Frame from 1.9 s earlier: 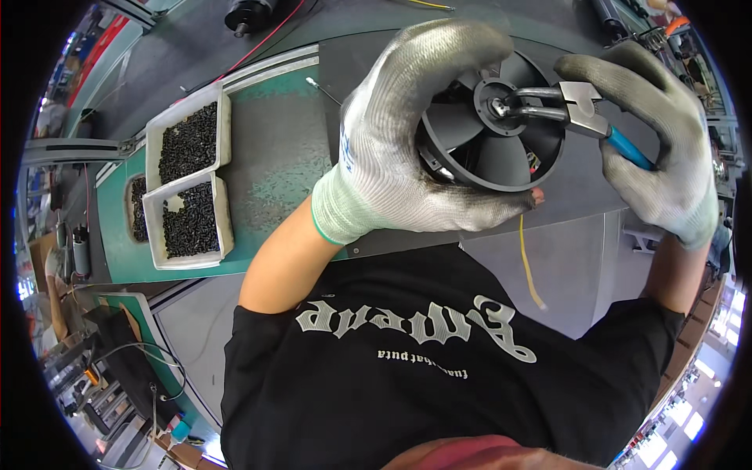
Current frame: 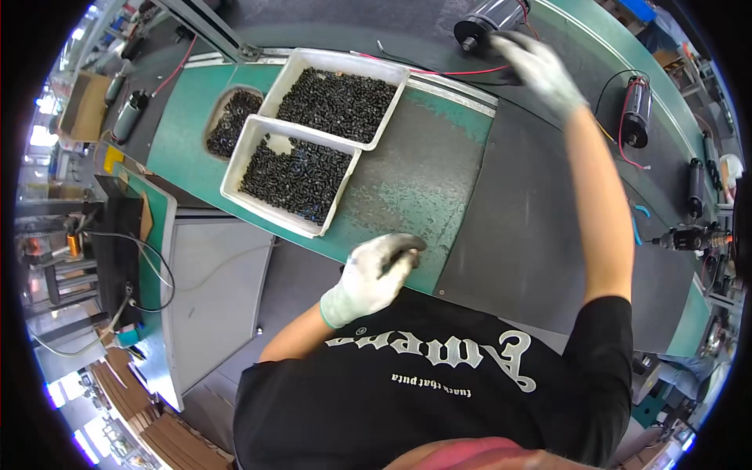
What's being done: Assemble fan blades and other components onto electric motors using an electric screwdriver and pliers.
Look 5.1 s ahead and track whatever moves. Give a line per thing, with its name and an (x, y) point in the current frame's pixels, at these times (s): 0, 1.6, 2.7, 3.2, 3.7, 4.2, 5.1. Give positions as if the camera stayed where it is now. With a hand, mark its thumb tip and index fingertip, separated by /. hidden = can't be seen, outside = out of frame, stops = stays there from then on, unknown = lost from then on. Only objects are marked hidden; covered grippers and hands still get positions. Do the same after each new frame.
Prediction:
grey electric motor with fan and wires: (489, 20) (489, 20) (489, 20) (489, 20) (489, 20) (489, 20) (516, 178)
grey and black power screwdriver: (691, 239) (691, 239) hidden hidden (630, 282) (595, 276) (583, 226)
small black screw: hidden hidden hidden hidden (531, 244) (516, 259) (518, 212)
left hand: (413, 258)/(421, 249) (332, 83)/(327, 66) (486, 219)/(505, 200) (507, 228)/(532, 225) (519, 238)/(531, 238) (519, 233)/(520, 264) (495, 209)/(520, 228)
right hand: (506, 43)/(504, 39) (706, 260)/(714, 260) unknown

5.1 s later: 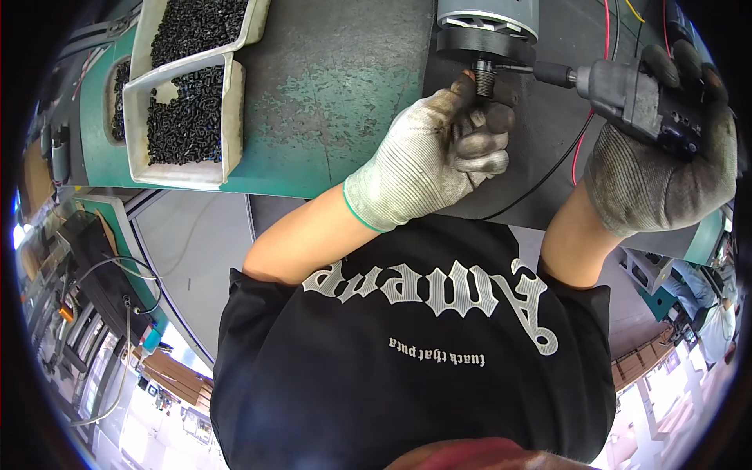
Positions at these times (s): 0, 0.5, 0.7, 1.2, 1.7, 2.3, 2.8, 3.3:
grey electric motor with fan and wires: (486, 21) (490, 26) (490, 28) outside stops
grey and black power screwdriver: (637, 103) (633, 108) (633, 106) (669, 107) (655, 160) (648, 165) (683, 229) (664, 235)
left hand: (460, 67)/(506, 92) (460, 71)/(507, 99) (463, 69)/(511, 99) (473, 66)/(495, 95) (142, 108)/(129, 90) (159, 90)/(145, 86) (437, 185)/(481, 148) (518, 171)/(511, 162)

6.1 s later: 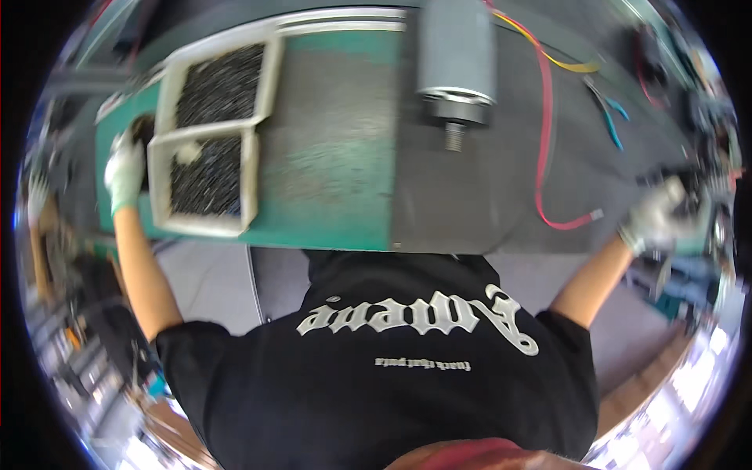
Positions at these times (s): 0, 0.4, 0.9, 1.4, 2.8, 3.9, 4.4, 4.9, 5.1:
grey electric motor with fan and wires: (456, 59) (456, 59) (456, 59) (456, 59) (473, 71) (548, 180) (537, 3) outside outside
grey electric motor with fan and wires: hidden hidden hidden hidden (156, 14) (156, 14) (156, 14) (156, 14) outside
blue-handled pliers: (605, 106) (605, 106) (632, 118) (506, 201) (574, 27) (599, 115) (594, 106) (589, 98) (587, 95)
grey and black power screwdriver: (684, 188) (686, 155) stops
left hand: (138, 142)/(130, 129) (145, 127)/(136, 124) (125, 148)/(130, 140) (361, 234)/(382, 210) outside (529, 291)/(597, 145) (283, 336)/(261, 327) (132, 200)/(121, 211) (138, 196)/(128, 208)
right hand: (679, 177)/(702, 196) (612, 126)/(621, 108) (624, 125)/(637, 114) (550, 151)/(548, 77) (569, 43)/(557, 28) (584, 114)/(602, 93) outside outside (126, 47)/(139, 54)

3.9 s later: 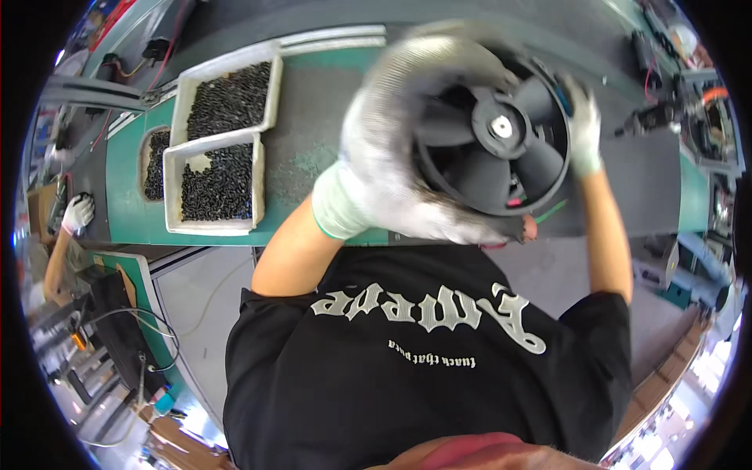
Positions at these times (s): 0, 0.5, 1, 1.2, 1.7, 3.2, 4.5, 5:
grey electric motor with fan and wires: (493, 129) (493, 7) outside stops
grey electric motor with fan and wires: (167, 28) (167, 28) (167, 28) (175, 29) outside (412, 80) stops
blue-handled pliers: (565, 96) (560, 91) (554, 85) stops
grey and black power screwdriver: (656, 117) (656, 117) (656, 117) (656, 117) hidden (640, 100) (551, 173) (510, 181)
left hand: (509, 237)/(517, 86) (290, 311)/(269, 303) (140, 226)/(128, 237) (145, 221)/(135, 233) (144, 203)/(131, 218) (223, 96)/(218, 93) (212, 99)/(207, 88) (367, 171)/(383, 138)
right hand: (551, 99)/(564, 76) outside/(491, 2) (171, 23)/(179, 21) (129, 77)/(140, 85) outside (628, 98)/(624, 82) (570, 174)/(568, 127) unknown

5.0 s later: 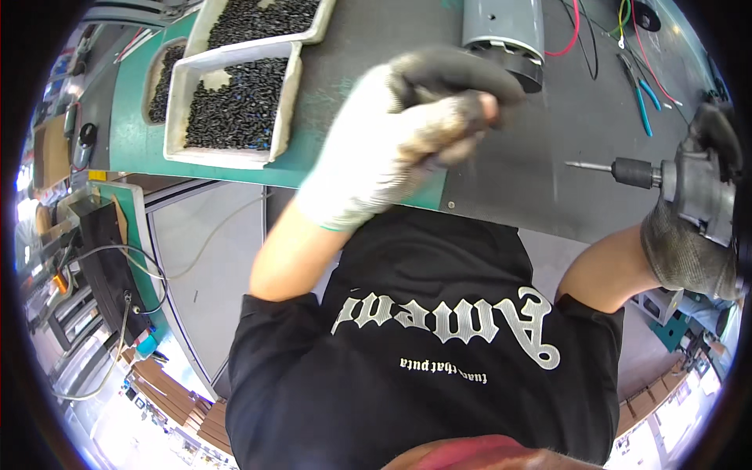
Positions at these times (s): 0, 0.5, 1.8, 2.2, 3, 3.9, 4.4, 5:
grey electric motor with fan and wires: (504, 29) (504, 29) (501, 49) (506, 52) (514, 56) (551, 55) stops
grey and black power screwdriver: (675, 179) (692, 180) (632, 103) (635, 107) (635, 114) (669, 161) (665, 182) (662, 181)
small black screw: hidden (543, 122) (512, 89) (517, 89) (525, 93) hidden hidden hidden
left hand: (468, 98)/(484, 67) (509, 93)/(537, 107) (490, 96)/(513, 110) (487, 95)/(521, 108) (508, 94)/(540, 118) (236, 75)/(230, 67) (201, 87)/(192, 83) (206, 85)/(195, 79)

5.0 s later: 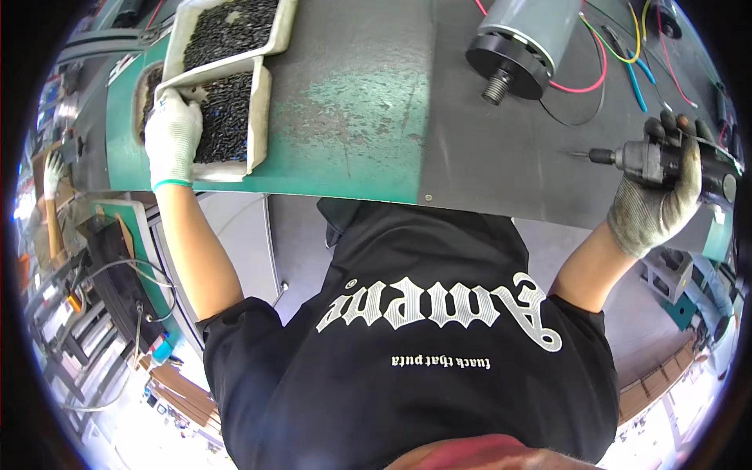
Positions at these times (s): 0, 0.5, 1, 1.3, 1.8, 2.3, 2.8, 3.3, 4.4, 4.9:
grey electric motor with fan and wires: (524, 35) (524, 35) (524, 35) (524, 35) (524, 35) (524, 35) (524, 35) (519, 49) (529, 55) (520, 28)
grey and black power screwdriver: (658, 164) (657, 155) (686, 149) (710, 164) (695, 164) (683, 172) (672, 171) (646, 101) (621, 118) (724, 171)
small black screw: hidden hidden (302, 81) (458, 99) (506, 121) (516, 126) (520, 105) (523, 87) hidden hidden
left hand: (193, 97)/(181, 92) (190, 94)/(179, 93) (252, 93)/(294, 60) (423, 88)/(481, 86) (468, 92)/(505, 89) (497, 112)/(515, 110) (527, 115)/(527, 131) (488, 72)/(511, 103) (524, 97)/(535, 127) (514, 98)/(546, 123)

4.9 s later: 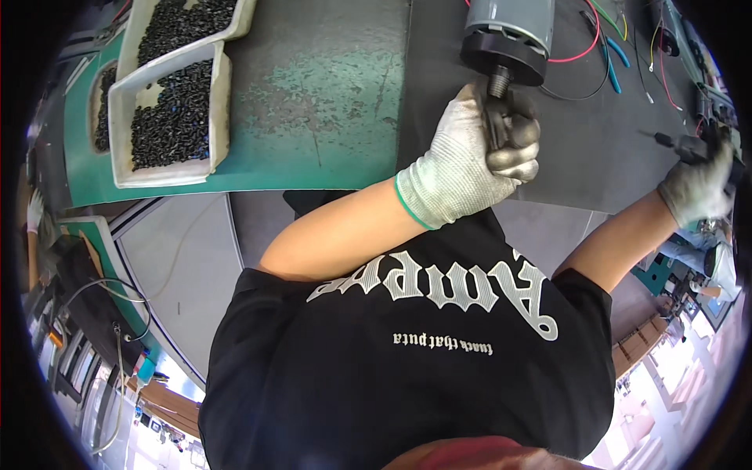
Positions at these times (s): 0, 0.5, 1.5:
blue-handled pliers: (609, 49) (609, 49) (625, 55)
grey and black power screwdriver: (698, 149) (695, 133) (687, 103)
left hand: (493, 81)/(529, 107) (159, 109)/(164, 103) (91, 114)/(88, 106)
right hand: (720, 142)/(721, 139) (625, 80)/(635, 64) (613, 68)/(623, 52)

